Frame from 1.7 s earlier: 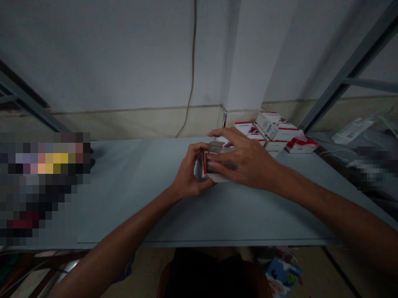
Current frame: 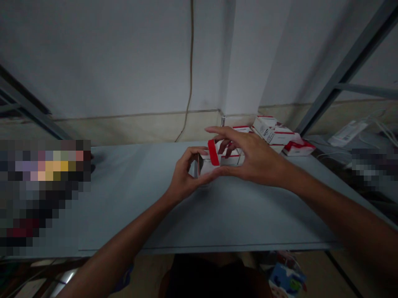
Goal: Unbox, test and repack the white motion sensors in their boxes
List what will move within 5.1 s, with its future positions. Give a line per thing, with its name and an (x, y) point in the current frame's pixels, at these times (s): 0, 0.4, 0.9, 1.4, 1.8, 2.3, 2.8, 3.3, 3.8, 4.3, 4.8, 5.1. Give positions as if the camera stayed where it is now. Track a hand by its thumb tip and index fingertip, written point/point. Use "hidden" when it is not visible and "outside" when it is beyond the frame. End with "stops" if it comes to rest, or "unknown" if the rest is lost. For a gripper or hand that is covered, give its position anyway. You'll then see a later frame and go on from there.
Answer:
white and red cardboard box: (208, 161) (206, 162) (203, 156) (199, 157) (197, 157) (200, 155) (198, 145) stops
white and red cardboard box: (231, 156) (227, 153) (225, 150) (223, 148) (226, 160) (224, 167) (226, 149) (222, 157) (218, 167) (209, 161) (212, 162) (213, 164)
left hand: (216, 175)/(204, 152) (221, 184)/(199, 142) (209, 165)/(191, 141) unknown
right hand: (210, 172)/(203, 136) (204, 177)/(195, 159) (202, 161)/(201, 138) (223, 163)/(216, 155) (219, 177)/(220, 170) (221, 171)/(217, 157) (234, 157)/(233, 127) (244, 152)/(236, 139) (246, 163)/(243, 140) (236, 171)/(231, 172) (232, 167)/(225, 157) (227, 169)/(225, 158)

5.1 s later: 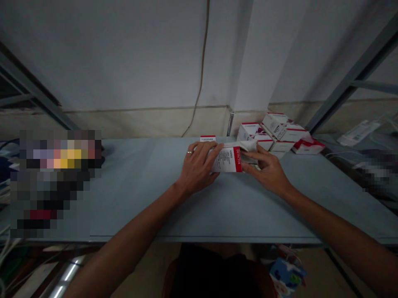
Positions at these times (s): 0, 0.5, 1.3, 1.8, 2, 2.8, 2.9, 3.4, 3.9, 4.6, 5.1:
white and red cardboard box: (225, 159) (212, 159) (218, 172) stops
white motion sensor: hidden (235, 158) (240, 154) (243, 155) (246, 155) (253, 153) (254, 153) (242, 154) (230, 143) (216, 138) (208, 145)
clear plastic bag: hidden (237, 158) (241, 154) (244, 154) (228, 146) (214, 165) (215, 165) (217, 166) (222, 168) stops
left hand: (216, 167)/(224, 145) (208, 171)/(217, 142) (215, 184)/(216, 162) (237, 131)/(227, 152) (220, 119)/(215, 141) (203, 153)/(200, 161) (204, 155)/(200, 161) (229, 169)/(232, 136) (218, 162)/(214, 134) (207, 161)/(196, 126) (193, 140)/(193, 139)
right hand: (238, 164)/(236, 154) (241, 156)/(242, 161) (263, 147)/(264, 154) (260, 148)/(248, 149) (262, 147)/(253, 153) (272, 137)/(262, 144) (272, 136)/(262, 143) (267, 139)/(255, 141) (272, 136)/(270, 146) (379, 120)/(343, 128) (354, 126)/(330, 131)

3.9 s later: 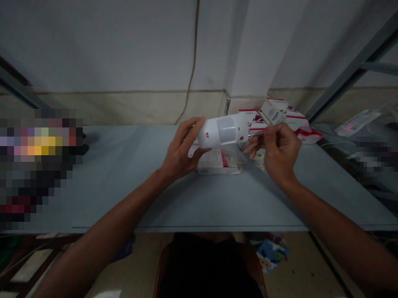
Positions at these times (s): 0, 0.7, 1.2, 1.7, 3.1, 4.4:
white motion sensor: (223, 131) (208, 125) (200, 133) (209, 127) (239, 144) (257, 134)
clear plastic bag: (213, 159) (213, 159) (213, 159) (213, 159) (206, 157) (214, 147)
left hand: (210, 152)/(206, 120) (196, 150)/(184, 109) (180, 125)/(181, 124) (192, 134)/(193, 112) (212, 153)/(214, 132) (210, 154)/(213, 146)
right hand: (271, 123)/(268, 135) (390, 107)/(349, 115) (360, 113)/(334, 119) (332, 114)/(331, 116) (253, 137)/(250, 124) (272, 124)/(266, 124)

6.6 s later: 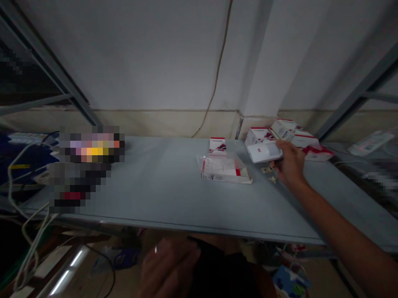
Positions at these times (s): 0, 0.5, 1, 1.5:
white motion sensor: (265, 151) (260, 155) (263, 154) (259, 159)
clear plastic bag: (219, 164) (226, 162) (234, 159) (233, 162)
right hand: (275, 143)/(272, 145) (270, 144)/(268, 145) (272, 142)/(267, 146) (265, 146)/(260, 148)

